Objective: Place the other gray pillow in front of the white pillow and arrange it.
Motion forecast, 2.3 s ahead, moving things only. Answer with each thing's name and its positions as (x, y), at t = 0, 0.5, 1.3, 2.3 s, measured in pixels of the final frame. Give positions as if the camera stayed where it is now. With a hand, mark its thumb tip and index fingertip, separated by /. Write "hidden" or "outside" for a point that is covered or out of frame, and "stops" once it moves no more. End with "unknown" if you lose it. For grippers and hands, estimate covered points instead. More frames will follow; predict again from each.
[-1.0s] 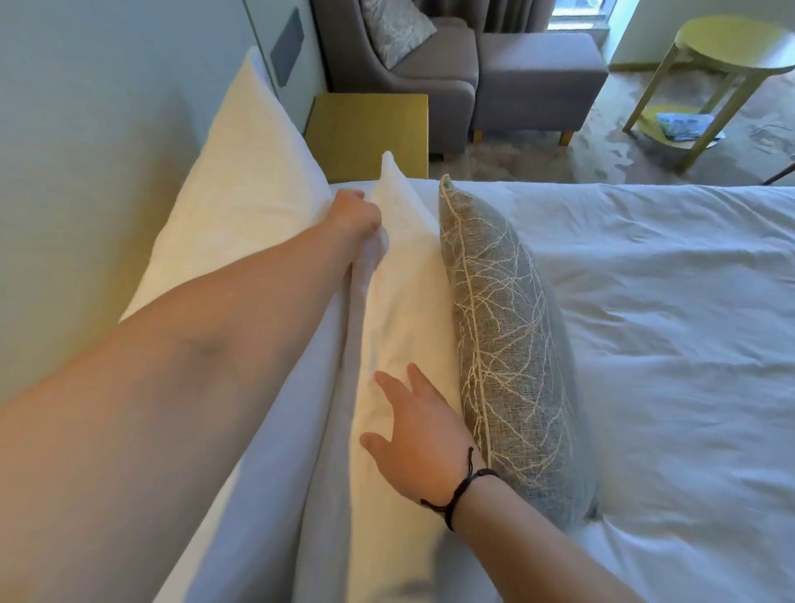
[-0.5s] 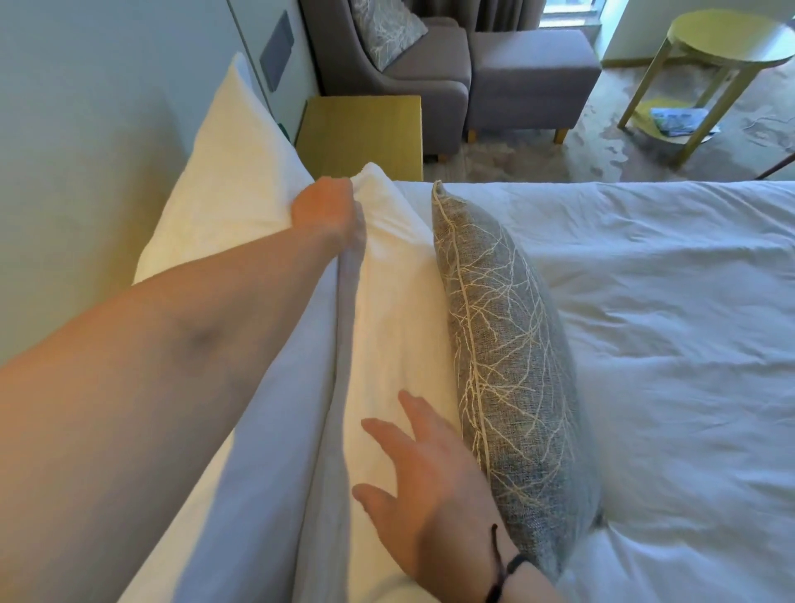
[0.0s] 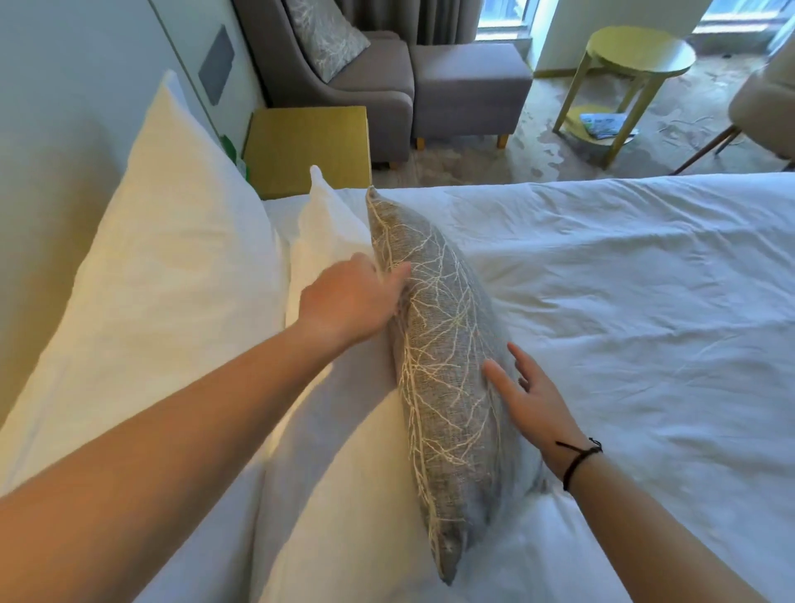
gray pillow with branch pattern: (450, 367) (435, 379) (393, 375) (423, 412)
white pillow: (342, 416) (342, 416) (342, 416) outside
left hand: (410, 261)/(378, 289) (396, 367)/(371, 407) (347, 354)/(317, 394) outside
right hand: (485, 360)/(504, 336) (467, 364)/(484, 333) (418, 351)/(440, 341) (339, 508)/(393, 399)

